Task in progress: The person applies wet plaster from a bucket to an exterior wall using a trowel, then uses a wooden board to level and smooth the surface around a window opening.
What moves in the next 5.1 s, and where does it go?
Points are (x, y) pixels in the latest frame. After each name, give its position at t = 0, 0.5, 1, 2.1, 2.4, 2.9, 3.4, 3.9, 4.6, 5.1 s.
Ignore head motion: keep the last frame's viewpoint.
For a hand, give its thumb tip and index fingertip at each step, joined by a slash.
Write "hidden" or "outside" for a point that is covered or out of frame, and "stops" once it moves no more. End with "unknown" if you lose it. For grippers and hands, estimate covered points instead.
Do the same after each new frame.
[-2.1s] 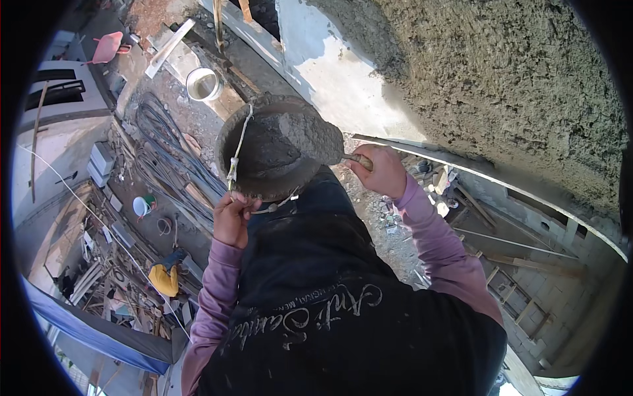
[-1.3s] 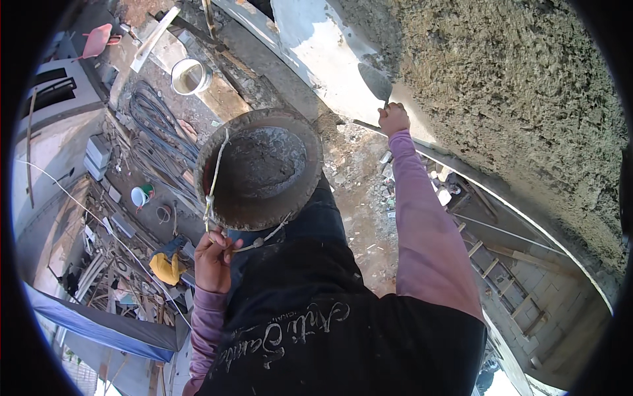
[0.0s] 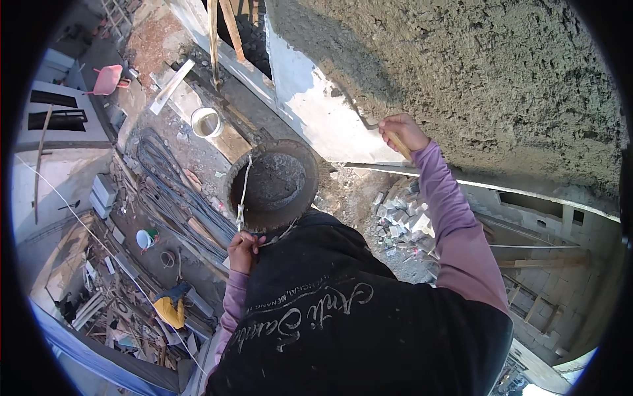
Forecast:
mortar-coated bucket: (271, 185) (304, 180) (313, 183) (291, 193) (307, 189) (310, 189) (301, 187) (293, 201) (318, 191) (319, 191)
wooden-handled trowel: (374, 126) (317, 174) (317, 197) (431, 165) (336, 182) (317, 202) (319, 183) (379, 176) (327, 200) (312, 208)
left hand: (251, 235)/(250, 237) (277, 216)/(278, 220) (286, 214)/(287, 218) (267, 228)/(268, 229) (277, 223)/(279, 225) (284, 221)/(287, 223) (271, 218)/(271, 218) (265, 240)/(266, 239) (286, 222)/(287, 224) (286, 219)/(289, 220)
right hand: (381, 123)/(380, 132) (323, 192)/(323, 182) (320, 207)/(326, 204) (442, 174)/(445, 177) (351, 194)/(354, 189) (331, 208)/(331, 200) (336, 198)/(339, 188) (399, 173)/(399, 179) (335, 217)/(337, 207) (326, 214)/(327, 207)

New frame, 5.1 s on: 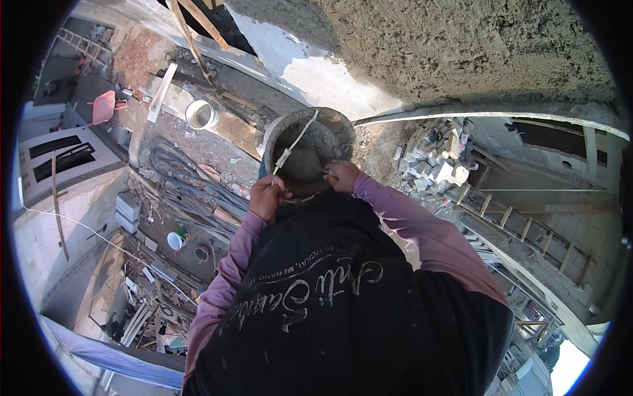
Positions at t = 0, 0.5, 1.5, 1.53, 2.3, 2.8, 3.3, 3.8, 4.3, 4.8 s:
mortar-coated bucket: (309, 150) (298, 154) (307, 150) (305, 149) (282, 147) (282, 154) (303, 146) (302, 145) (284, 147) (289, 150)
wooden-handled trowel: (313, 170) (344, 166) (337, 141) (337, 142) (321, 151) (484, 81) (322, 156) (308, 164) (333, 162) (557, 98)
left hand: (279, 185)/(282, 186) (270, 185)/(269, 184) (283, 186)/(286, 187) (283, 186)/(287, 186) (262, 187)/(260, 186) (263, 195)/(261, 193) (278, 185)/(278, 187) (277, 183)/(278, 184) (263, 181)/(261, 181) (268, 186)/(268, 187)
right hand: (328, 174)/(329, 167) (370, 180)/(372, 169) (350, 163)/(353, 155) (355, 159)/(358, 151) (350, 163)/(351, 149) (495, 93)/(493, 101) (338, 165)/(338, 159) (323, 171)/(324, 163) (373, 177)/(378, 162) (562, 116)/(560, 129)

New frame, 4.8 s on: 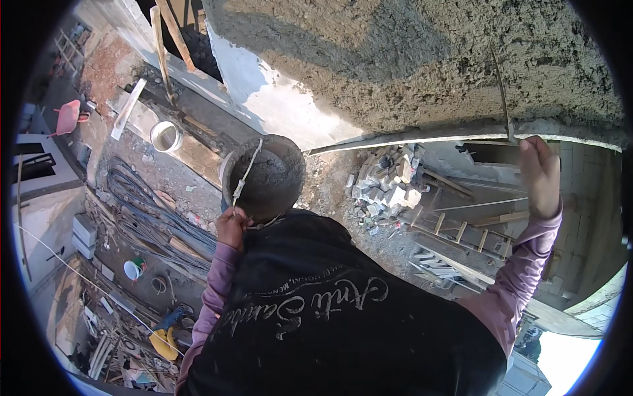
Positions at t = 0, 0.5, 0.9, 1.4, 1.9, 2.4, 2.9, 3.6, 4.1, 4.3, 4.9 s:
mortar-coated bucket: (263, 176) (275, 172) (273, 173) (248, 167) (240, 174) (254, 160) (270, 135) (253, 158) (248, 167) (242, 172) (233, 178)
wooden-handled trowel: (508, 121) (299, 176) (273, 192) (275, 162) (423, 85) (314, 159) (288, 128) (276, 176) (271, 164) (271, 147) (432, 78)
left hand: (242, 212)/(242, 212) (255, 204)/(259, 209) (253, 206)/(257, 209) (226, 203)/(221, 202) (226, 198)/(220, 204) (234, 162)/(231, 161) (240, 140)/(241, 140) (225, 159)/(225, 162) (224, 185)/(226, 190) (222, 197)/(224, 200) (215, 203)/(213, 210)
right hand: (513, 135)/(512, 145) (313, 185)/(315, 177) (287, 197)/(289, 190) (304, 174)/(305, 159) (434, 98)/(430, 107) (338, 170)/(338, 162) (318, 144)/(313, 129) (287, 188)/(283, 181) (291, 172)/(293, 162) (299, 159)/(302, 146) (443, 91)/(434, 98)

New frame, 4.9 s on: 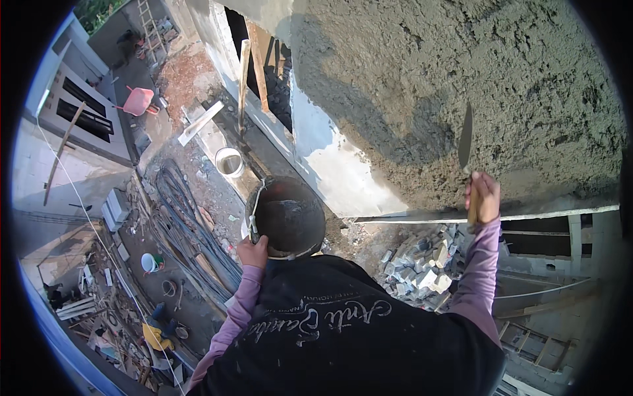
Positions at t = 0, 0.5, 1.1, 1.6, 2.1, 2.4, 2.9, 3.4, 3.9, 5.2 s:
mortar-coated bucket: (286, 217) (284, 193) (269, 177) (267, 181) (250, 197) (244, 186) stops
wooden-handled trowel: (468, 163) (398, 271) (322, 228) (325, 201) (287, 208) (286, 206) (261, 200) (260, 196) stops
clear plastic measuring jug: hidden hidden (229, 162) (229, 162) (229, 162) (229, 162) (231, 170) (234, 170) (233, 167) (241, 189)
left hand: (264, 233)/(259, 238) (260, 199)/(255, 204) (260, 194)/(258, 198) (259, 198)/(258, 208) (235, 212)/(230, 219) (225, 173)/(222, 177) (229, 169)/(227, 168) (233, 170)/(234, 165) (233, 177)/(235, 163) (246, 197)/(245, 183)
right hand: (475, 175)/(468, 181) (397, 252)/(394, 257) (326, 229)/(328, 234) (327, 204)/(332, 207) (291, 207)/(297, 209) (290, 208)/(294, 210) (260, 204)/(266, 204) (259, 197)/(263, 200) (256, 190)/(257, 196) (254, 196)/(253, 200)

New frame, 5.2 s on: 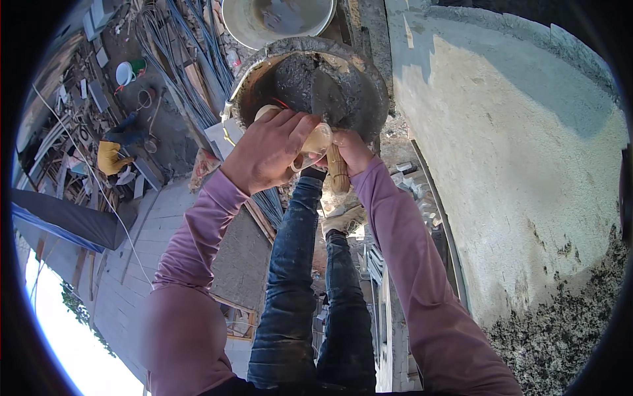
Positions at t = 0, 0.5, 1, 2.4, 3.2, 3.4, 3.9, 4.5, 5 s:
mortar-coated bucket: (310, 101) (310, 101) (310, 101) (310, 101) (310, 101) (314, 100) (347, 108) (332, 107) (336, 101)
wooden-handled trowel: (331, 124) (322, 104) (309, 103) (326, 112) (368, 142) (376, 73) (394, 62) (328, 117) (398, 80)
clear plastic measuring jug: (297, 137) (281, 148) (274, 168) (283, 7) (292, 14) stops
left hand: (298, 156)/(316, 118) (278, 171)/(300, 134) (275, 191)/(298, 151) (281, 22)/outside (219, 95)/(213, 88) (234, 104)/(249, 106) (312, 85)/(305, 84) (260, 93)/(263, 90) (278, 74)/(273, 72)
right hand: (322, 127)/(312, 134) (303, 123)/(306, 116) (305, 121)/(304, 117) (320, 131)/(319, 136) (371, 156)/(378, 136) (416, 124)/(414, 94) (416, 103)/(414, 75) (338, 127)/(332, 127) (406, 109)/(413, 88)

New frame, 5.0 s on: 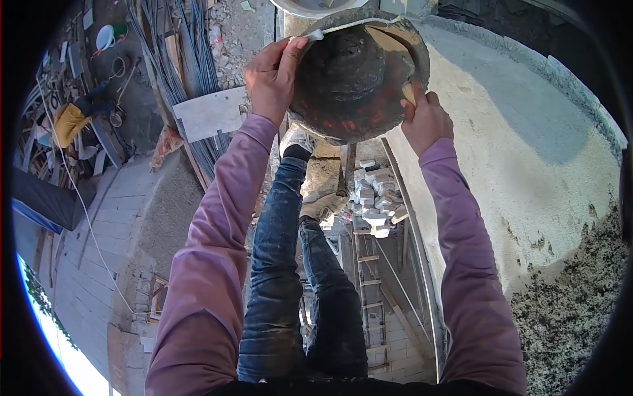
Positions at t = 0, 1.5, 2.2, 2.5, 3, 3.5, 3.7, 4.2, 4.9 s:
mortar-coated bucket: (357, 79) (380, 81) (361, 82) (361, 82) (368, 83) (362, 87) (359, 85) (354, 85) (369, 82)
wooden-handled trowel: (405, 74) (396, 79) (366, 77) (404, 90) (372, 97) (354, 100) (337, 92) (378, 131) (413, 61)
left hand: (301, 41)/(292, 39) (361, 57)/(354, 50) (289, 51)/(287, 47) (305, 49)/(299, 44) (325, 50)/(317, 44) (310, 52)/(304, 49) (293, 59)/(288, 56) (284, 60)/(280, 58) (323, 58)/(317, 52)
right hand: (408, 102)/(417, 84) (411, 103)/(414, 82) (382, 84)/(357, 80) (405, 119)/(408, 110) (385, 128)/(390, 110) (350, 127)/(352, 123) (342, 111)/(335, 116) (394, 135)/(372, 141) (415, 92)/(419, 76)

